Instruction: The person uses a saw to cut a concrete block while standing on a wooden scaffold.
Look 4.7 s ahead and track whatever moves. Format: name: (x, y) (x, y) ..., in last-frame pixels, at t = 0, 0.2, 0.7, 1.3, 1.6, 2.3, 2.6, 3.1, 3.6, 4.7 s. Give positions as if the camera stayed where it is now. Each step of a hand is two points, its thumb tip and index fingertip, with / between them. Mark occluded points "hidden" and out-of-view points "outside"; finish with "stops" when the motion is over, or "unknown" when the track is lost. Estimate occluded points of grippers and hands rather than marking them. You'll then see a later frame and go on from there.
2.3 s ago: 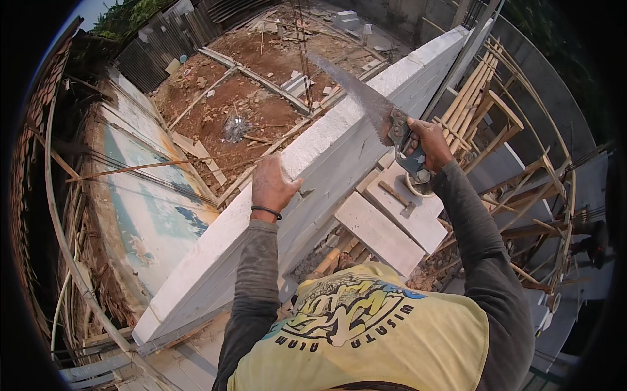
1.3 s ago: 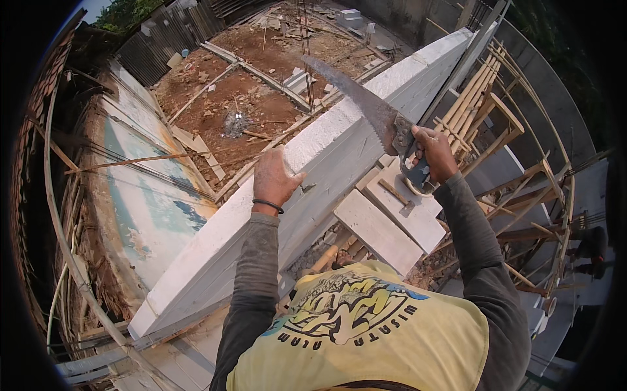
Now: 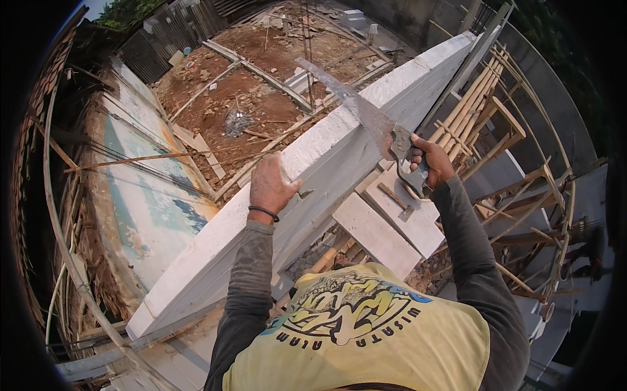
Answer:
hand saw with dark handle: (376, 121) (385, 119) (379, 105) (375, 127) (376, 105) (349, 160) (384, 105) (375, 119) (373, 131) (358, 122)
left hand: (298, 181)/(278, 154) (299, 181)/(279, 154) (300, 179)/(279, 150) (298, 181)/(278, 153) (300, 179)/(280, 154) (241, 228)/(203, 199) (217, 263)/(184, 233) (214, 268)/(183, 236) (211, 271)/(182, 238) (215, 266)/(185, 236)
right hand: (415, 136)/(415, 144) (419, 136)/(416, 144) (413, 124)/(409, 133) (413, 142)/(412, 152) (411, 121)/(408, 130) (396, 172)/(394, 180) (417, 121)/(415, 127) (413, 129)/(412, 136) (416, 139)/(414, 146) (399, 140)/(398, 148)

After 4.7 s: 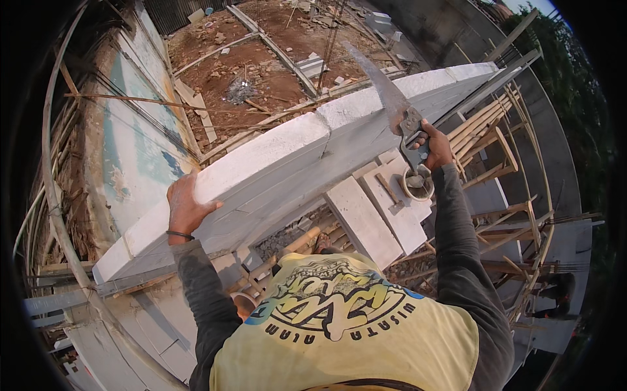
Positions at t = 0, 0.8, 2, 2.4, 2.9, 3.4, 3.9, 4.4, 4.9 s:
hand saw with dark handle: (394, 101) (386, 111) (369, 119) (358, 120) (317, 155) (442, 203) (398, 283) (450, 210) (476, 117)
left hand: (219, 206)/(195, 167) (222, 203)/(197, 167) (217, 205)/(192, 166) (222, 205)/(191, 174) (171, 212)/(151, 202) (365, 127)/(363, 101) (296, 116)/(282, 92) (317, 117)/(295, 97) (316, 128)/(291, 108)
right hand: (426, 125)/(423, 131) (416, 135)/(411, 142) (402, 139)/(398, 147) (395, 147)/(391, 155) (368, 182)/(365, 189) (439, 252)/(436, 238) (392, 289)/(399, 287) (447, 238)/(447, 232) (489, 146)/(484, 144)

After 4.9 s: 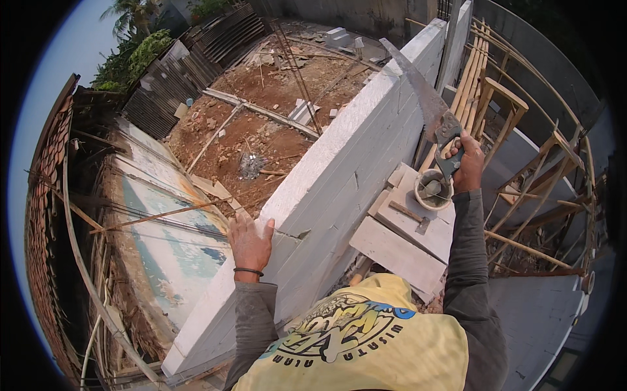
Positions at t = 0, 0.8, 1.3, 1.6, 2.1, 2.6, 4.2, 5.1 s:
hand saw with dark handle: (433, 108) (402, 71) (386, 98) hidden hidden hidden (383, 102) (363, 137)
left hand: (272, 224)/(248, 214) (226, 267)/(217, 265) (229, 270)/(219, 271) (235, 254)/(227, 261) (234, 254)/(228, 260) (235, 255)/(229, 261) (259, 263)/(227, 239) (240, 295)/(208, 275)
right hand: (464, 132)/(459, 132) (435, 83)/(434, 88) (425, 116)/(424, 119) (340, 120)/(341, 124) (292, 135)/(295, 139) (302, 128)/(305, 132) (421, 116)/(419, 121) (405, 154)/(401, 158)

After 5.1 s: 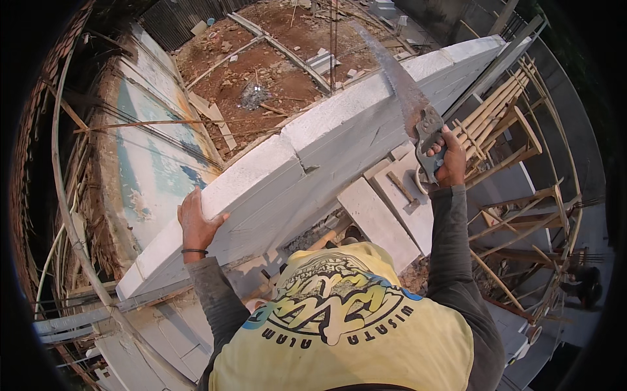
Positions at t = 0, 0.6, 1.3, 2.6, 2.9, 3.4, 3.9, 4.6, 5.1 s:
hand saw with dark handle: (410, 98) (399, 103) hidden (458, 172) (473, 149) (482, 94) (436, 103) (432, 99) (418, 111)
left hand: (225, 217)/(196, 187) (228, 215)/(199, 185) (212, 238)/(179, 226) (357, 119)/(347, 93) (368, 105)/(358, 79) (309, 141)/(292, 103) (275, 184)/(251, 145) (269, 183)/(243, 147) (256, 183)/(233, 145)
right hand: (443, 129)/(438, 131) (432, 135)/(426, 140) (299, 104)/(294, 101) (454, 228)/(454, 219) (473, 202)/(470, 191) (497, 125)/(491, 124) (472, 130)/(468, 134) (469, 126)/(464, 131) (447, 125)/(440, 132)

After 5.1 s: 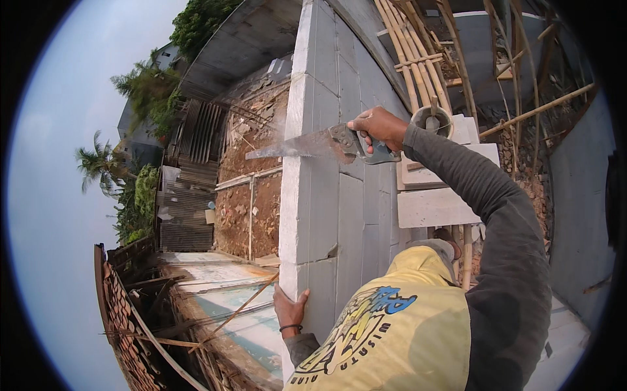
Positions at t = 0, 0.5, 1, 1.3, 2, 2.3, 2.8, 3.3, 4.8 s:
hand saw with dark handle: (321, 144) (314, 136) (309, 145) (303, 158) (297, 166) (316, 240) (312, 237) (311, 257) (295, 160)
left hand: (308, 293)/(274, 285) (314, 318)/(276, 310) (313, 339)/(279, 335) (313, 340)/(281, 337) (312, 343)/(282, 346) (311, 355)/(283, 358) (312, 361)/(282, 358) (313, 363)/(282, 358) (312, 357)/(280, 353)
right hand: (347, 119)/(352, 128) (341, 115)/(345, 122) (340, 123)/(347, 129) (336, 136)/(345, 142) (330, 146)/(335, 150) (343, 220)/(349, 224) (348, 224)/(353, 228) (346, 243)/(353, 246) (327, 146)/(330, 151)

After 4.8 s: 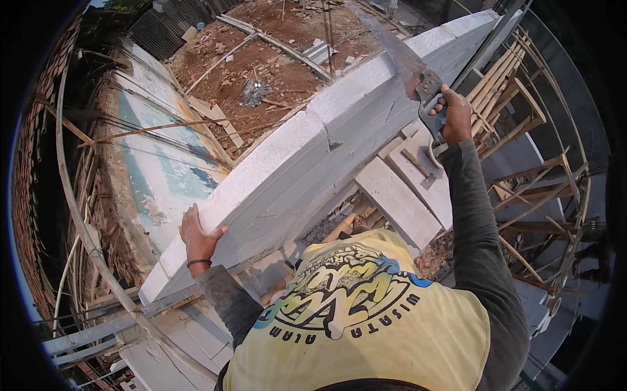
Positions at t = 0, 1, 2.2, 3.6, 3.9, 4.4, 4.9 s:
hand saw with dark handle: (409, 65) (436, 51) (402, 88) (387, 70) (354, 107) (376, 83) (351, 100)
right hand: (443, 90)/(436, 93) (462, 70)/(456, 72) (443, 106)/(437, 109) (422, 97)/(417, 100) (406, 132)/(400, 133) (412, 110)/(406, 113) (396, 127)/(389, 127)

